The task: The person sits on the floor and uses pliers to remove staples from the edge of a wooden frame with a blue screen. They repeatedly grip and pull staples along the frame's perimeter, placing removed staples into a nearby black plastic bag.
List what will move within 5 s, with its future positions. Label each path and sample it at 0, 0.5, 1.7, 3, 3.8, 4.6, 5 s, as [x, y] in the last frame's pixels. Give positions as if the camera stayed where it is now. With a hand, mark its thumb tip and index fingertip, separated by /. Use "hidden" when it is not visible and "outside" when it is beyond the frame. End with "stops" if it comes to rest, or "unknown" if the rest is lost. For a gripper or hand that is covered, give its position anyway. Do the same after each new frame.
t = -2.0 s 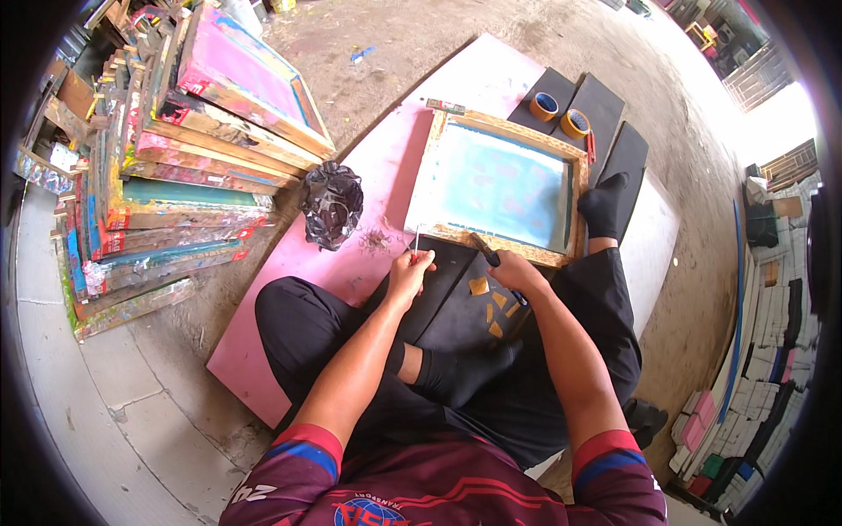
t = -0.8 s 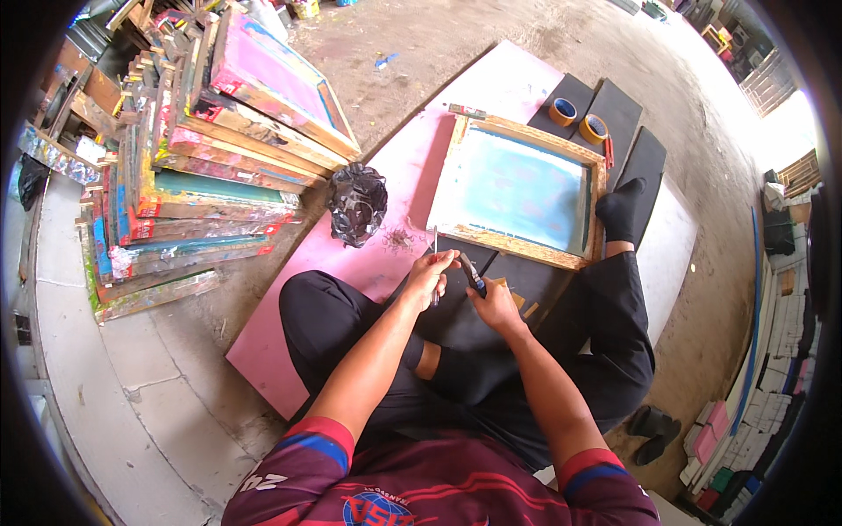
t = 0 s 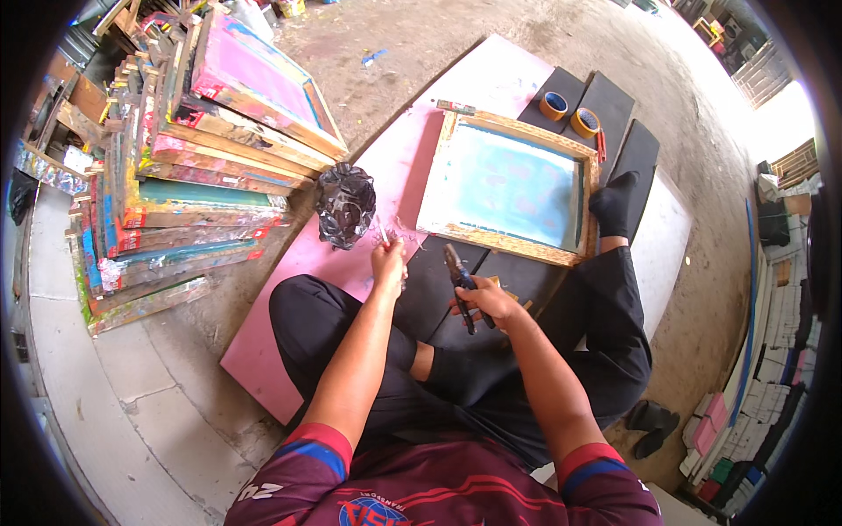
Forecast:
black-handled pliers: [460, 279] [503, 263] [498, 263] [482, 268] [478, 267] [460, 289] [457, 287]
small red-handled screwdriver: [387, 246] [373, 247] [392, 248] [375, 247] [384, 246] [422, 247] [419, 248]
left hand: [399, 237]/[399, 246] [380, 233]/[383, 248] [405, 236]/[407, 246] [385, 233]/[383, 248] [395, 233]/[397, 244] [439, 245]/[440, 249] [435, 242]/[433, 251]
right hand: [457, 289]/[456, 288] [503, 268]/[501, 270] [494, 271]/[502, 278] [471, 268]/[473, 281] [466, 267]/[469, 279] [449, 291]/[450, 301] [447, 288]/[447, 298]

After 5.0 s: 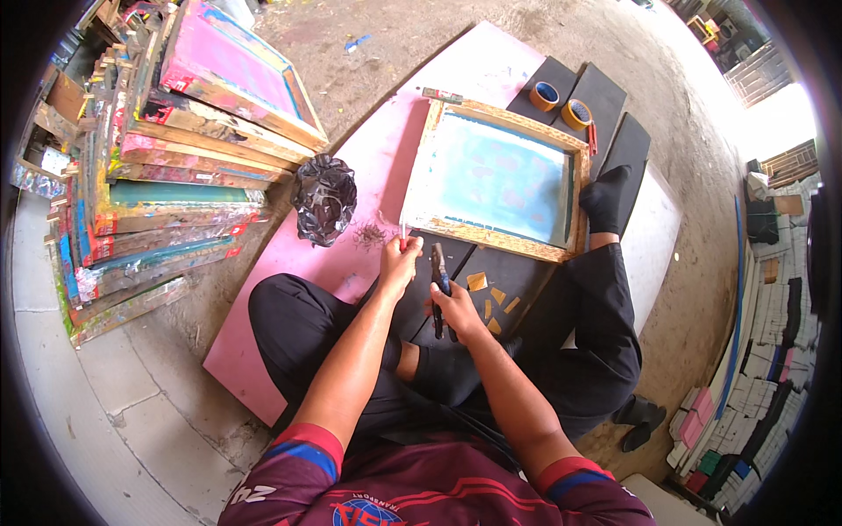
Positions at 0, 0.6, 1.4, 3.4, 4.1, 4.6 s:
black-handled pliers: [442, 284] [455, 269] [452, 268] [443, 268] [445, 276] [429, 282]
small red-handled screwdriver: [403, 243] [367, 238] [370, 240] [384, 235] [365, 240] [390, 240]
left hand: [419, 237]/[417, 246] [381, 228]/[375, 242] [381, 228]/[375, 242] [397, 227]/[398, 237] [381, 229]/[375, 237] [405, 234]/[404, 239]
right hand: [432, 285]/[432, 294] [444, 269]/[446, 280] [440, 269]/[442, 279] [429, 260]/[432, 268] [433, 276]/[431, 271] [421, 283]/[421, 283]

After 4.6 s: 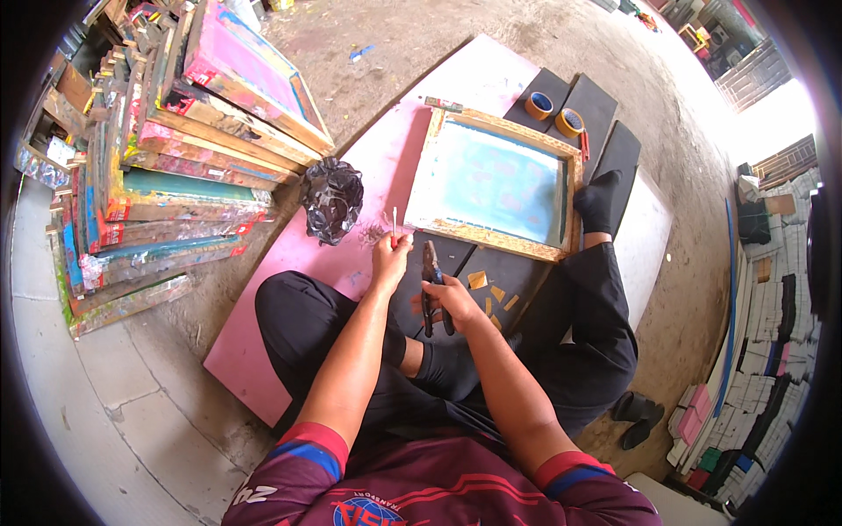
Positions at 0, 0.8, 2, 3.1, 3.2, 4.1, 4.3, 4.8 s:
black-handled pliers: [433, 280] [464, 266] [461, 268] [472, 268] [470, 267] [472, 260] [474, 260] [462, 271]
small red-handled screwdriver: [395, 241] [389, 238] [366, 240] [375, 236] [376, 236] [379, 238] [372, 240] [362, 241]
left hand: [409, 235]/[408, 240] [403, 231]/[404, 244] [376, 235]/[370, 246] [389, 229]/[389, 237] [390, 229]/[390, 237] [393, 231]/[391, 240] [383, 232]/[379, 242] [377, 231]/[368, 242]
right hand: [425, 281]/[425, 282] [451, 269]/[457, 272] [455, 264]/[446, 266] [457, 273]/[462, 278] [459, 272]/[465, 278] [470, 267]/[478, 268] [471, 268]/[478, 268] [447, 274]/[450, 280]

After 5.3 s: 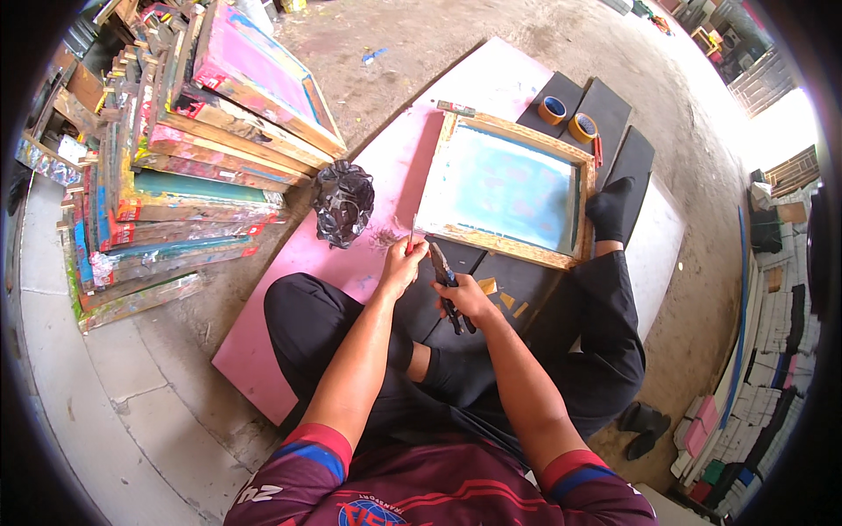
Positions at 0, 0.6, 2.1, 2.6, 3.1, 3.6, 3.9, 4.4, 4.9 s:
black-handled pliers: [447, 281] [465, 269] [443, 287] [447, 279] [454, 271] [453, 271] [452, 271] [432, 280] [460, 271]
small red-handled screwdriver: [409, 246] [373, 243] [412, 248] [390, 239] [375, 242] [378, 243] [376, 243] [402, 243] [383, 243]
left hand: [425, 243]/[426, 247] [388, 236]/[385, 240] [428, 246]/[426, 251] [400, 231]/[395, 243] [387, 231]/[380, 246] [388, 230]/[380, 246] [388, 230]/[382, 245] [418, 238]/[417, 246] [393, 237]/[387, 247]
right hand: [435, 285]/[438, 290] [456, 271]/[462, 281] [431, 288]/[429, 292] [440, 279]/[438, 282] [442, 273]/[444, 279] [441, 273]/[443, 280] [444, 270]/[438, 275] [423, 282]/[420, 287] [449, 270]/[451, 279]

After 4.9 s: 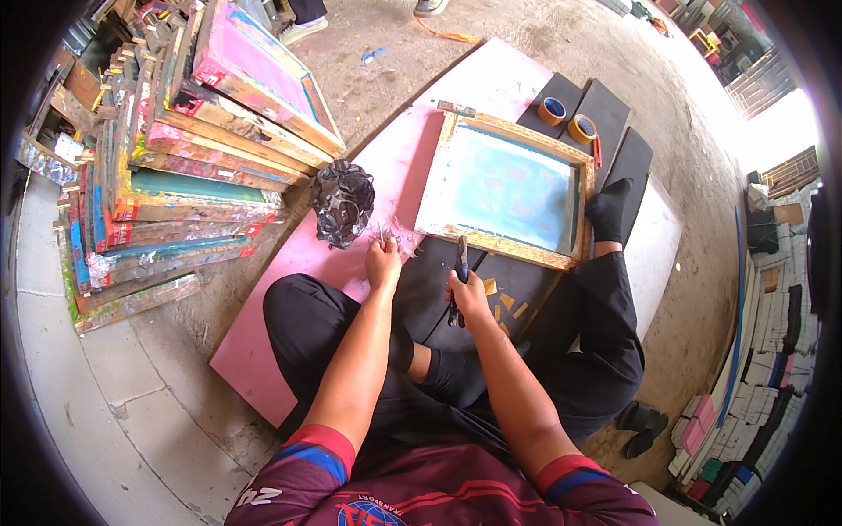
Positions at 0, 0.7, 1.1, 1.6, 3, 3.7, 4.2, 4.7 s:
black-handled pliers: [460, 271] [462, 270] [459, 273] [463, 268] [474, 273] [471, 268] [471, 271] [447, 288]
small red-handled screwdriver: [383, 243] [385, 245] [393, 244] [398, 243] [384, 243] [386, 244] [380, 245] [416, 249]
left hand: [393, 237]/[387, 247] [398, 235]/[388, 245] [408, 236]/[402, 244] [412, 238]/[407, 244] [397, 236]/[391, 247] [398, 238]/[392, 248] [392, 238]/[384, 246] [433, 248]/[431, 252]
right hand: [450, 270]/[451, 279] [452, 270]/[456, 272] [450, 274]/[450, 279] [453, 270]/[464, 267] [461, 276]/[466, 282] [464, 273]/[469, 274] [461, 271]/[459, 270] [436, 294]/[434, 293]

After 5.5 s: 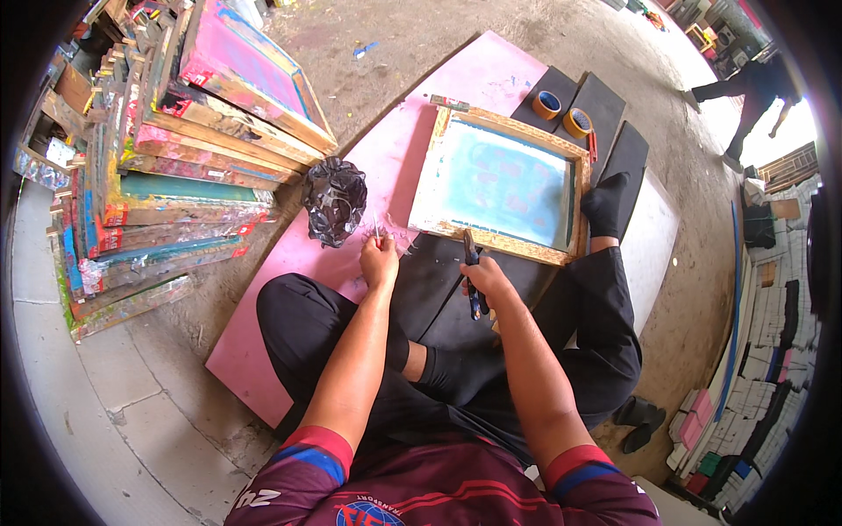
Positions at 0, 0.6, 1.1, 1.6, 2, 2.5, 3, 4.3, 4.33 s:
black-handled pliers: [472, 263] [493, 261] [485, 258] [481, 260] [481, 261] [482, 255] [480, 262] [407, 269] [408, 269]
left hand: [389, 234]/[383, 244] [390, 234]/[384, 244] [390, 235]/[385, 245] [382, 233]/[372, 245] [386, 233]/[377, 246] [394, 232]/[385, 243] [401, 237]/[391, 248] [375, 219]/[383, 234] [373, 218]/[382, 233]
right hand: [460, 267]/[465, 274] [482, 265]/[491, 273] [477, 261]/[490, 272] [473, 264]/[483, 274] [471, 265]/[483, 276] [473, 260]/[488, 271] [471, 260]/[483, 266] [414, 272]/[398, 271] [413, 272]/[398, 271]

